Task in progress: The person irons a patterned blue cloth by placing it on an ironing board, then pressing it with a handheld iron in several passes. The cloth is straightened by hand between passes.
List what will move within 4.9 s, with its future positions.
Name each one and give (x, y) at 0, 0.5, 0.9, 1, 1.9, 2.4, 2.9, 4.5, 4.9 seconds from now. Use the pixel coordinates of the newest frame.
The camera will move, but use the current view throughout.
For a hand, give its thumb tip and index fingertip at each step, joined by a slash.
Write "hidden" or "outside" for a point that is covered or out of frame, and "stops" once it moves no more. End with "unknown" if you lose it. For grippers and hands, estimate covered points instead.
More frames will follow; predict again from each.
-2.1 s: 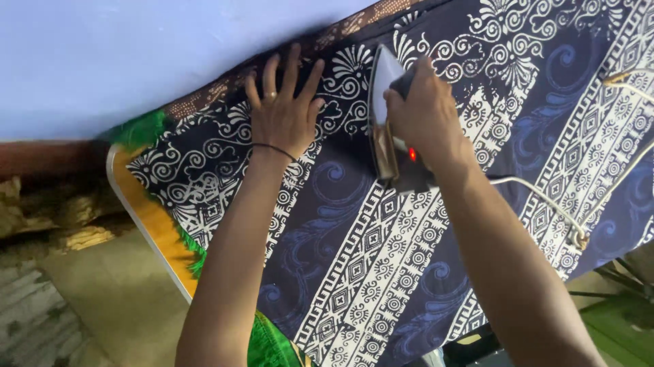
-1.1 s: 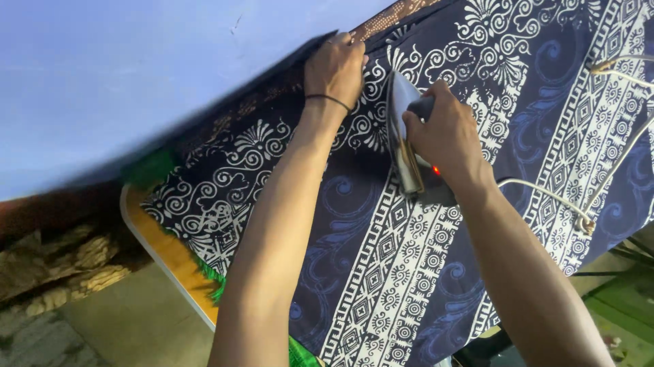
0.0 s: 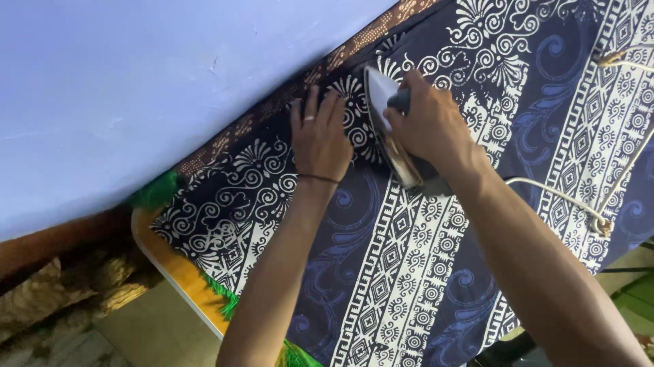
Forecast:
black and silver corded iron: (405, 135) (392, 123) (467, 96) (506, 85) (548, 131) outside (581, 88) outside outside
left hand: (336, 125)/(341, 98) (321, 117)/(323, 87) (357, 108)/(352, 79) (417, 110)/(416, 77) (456, 73)/(437, 46) (506, 94)/(476, 48) (586, 265)/(551, 222) (360, 287)/(317, 279) (362, 294)/(320, 283)
right hand: (388, 112)/(404, 90) (374, 101)/(389, 77) (454, 72)/(469, 46) (492, 57)/(508, 28) (535, 108)/(550, 79) outside (572, 65)/(590, 46) (644, 1)/outside outside

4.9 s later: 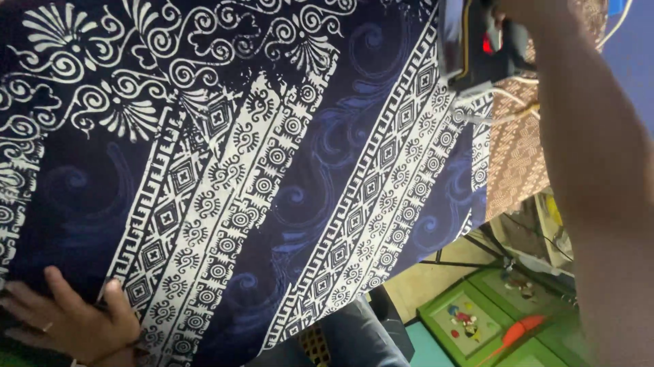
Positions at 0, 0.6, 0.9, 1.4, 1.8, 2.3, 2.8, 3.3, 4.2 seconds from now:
black and silver corded iron: (478, 36) (468, 199) (443, 246) (404, 243) (319, 338) (245, 360) outside (167, 359) outside
navy and white patterned cloth: (245, 163) (245, 163) (245, 163) (279, 194) (282, 179) (269, 182) (261, 167) (263, 172) (243, 162)
left hand: (112, 281)/(51, 266) (150, 311)/(94, 295) (192, 363)/(148, 347) outside outside outside outside outside outside
right hand: (482, 10)/(489, 19) (454, 175)/(470, 165) (426, 231)/(438, 214) (383, 239)/(388, 217) (309, 344)/(294, 327) (246, 361)/(220, 360) outside (198, 360)/outside outside

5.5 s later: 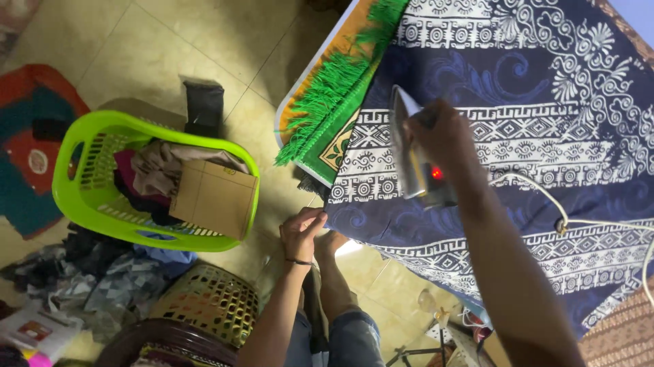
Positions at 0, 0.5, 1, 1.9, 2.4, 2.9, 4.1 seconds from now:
black and silver corded iron: (421, 151) (374, 153) (378, 161) (400, 166) (388, 182) (367, 177) (483, 204)
navy and white patterned cloth: (511, 153) (506, 156) (511, 159) (517, 155) (520, 155) (516, 153) (522, 182)
left hand: (325, 216)/(326, 211) (326, 214)/(325, 208) (335, 213)/(334, 208) (325, 211)/(324, 203) (322, 211)/(321, 203) (322, 209)/(321, 201) (417, 166)/(429, 127)
right hand: (407, 128)/(421, 123) (373, 124)/(390, 113) (382, 131)/(401, 123) (401, 139)/(419, 133) (388, 154)/(407, 148) (365, 147)/(378, 146) (497, 178)/(515, 179)

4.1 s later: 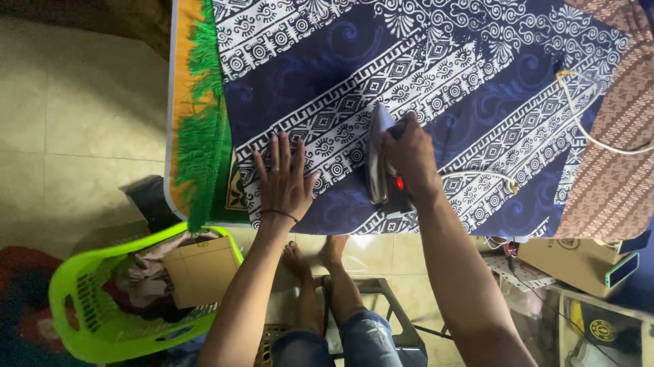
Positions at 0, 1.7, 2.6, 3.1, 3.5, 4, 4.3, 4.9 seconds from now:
black and silver corded iron: (388, 163) (450, 170) (564, 192) (581, 166) (556, 209) (565, 160) (548, 208) (588, 155)
black plastic stool: (386, 318) (364, 272) (366, 284) stops
left hand: (316, 172)/(298, 138) (405, 307)/(402, 303) (421, 207)/(412, 174) (420, 218)/(408, 181) (422, 215)/(407, 180) (420, 217)/(408, 181) (418, 218)/(406, 182) (343, 213)/(328, 181)
right hand: (382, 137)/(397, 126) (441, 147)/(444, 138) (558, 166)/(567, 156) (575, 141)/(588, 134) (548, 204)/(540, 195) (559, 144)/(566, 129) (538, 199)/(532, 182) (576, 135)/(579, 124)

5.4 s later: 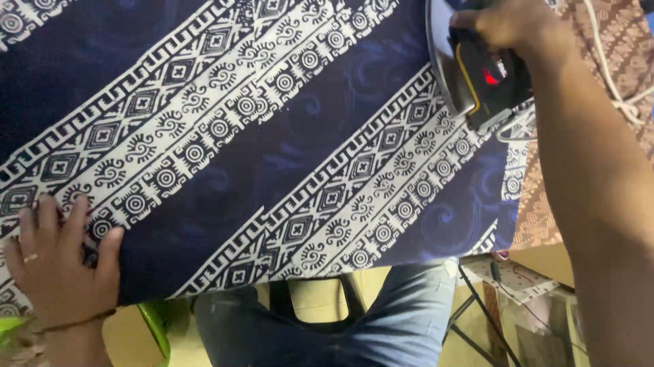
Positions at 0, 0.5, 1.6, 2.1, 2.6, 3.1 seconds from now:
black and silver corded iron: (475, 63) (502, 241) outside outside (650, 194) (612, 222)
navy and white patterned cloth: (261, 112) (261, 112) (261, 112) (253, 147) (270, 161) (278, 156)
left hand: (120, 230)/(82, 209) (106, 244)/(75, 215) outside (7, 304)/(3, 291) (14, 294)/(15, 293) outside/(6, 295)
right hand: (467, 24)/(467, 22) (480, 211)/(486, 189) outside outside unknown

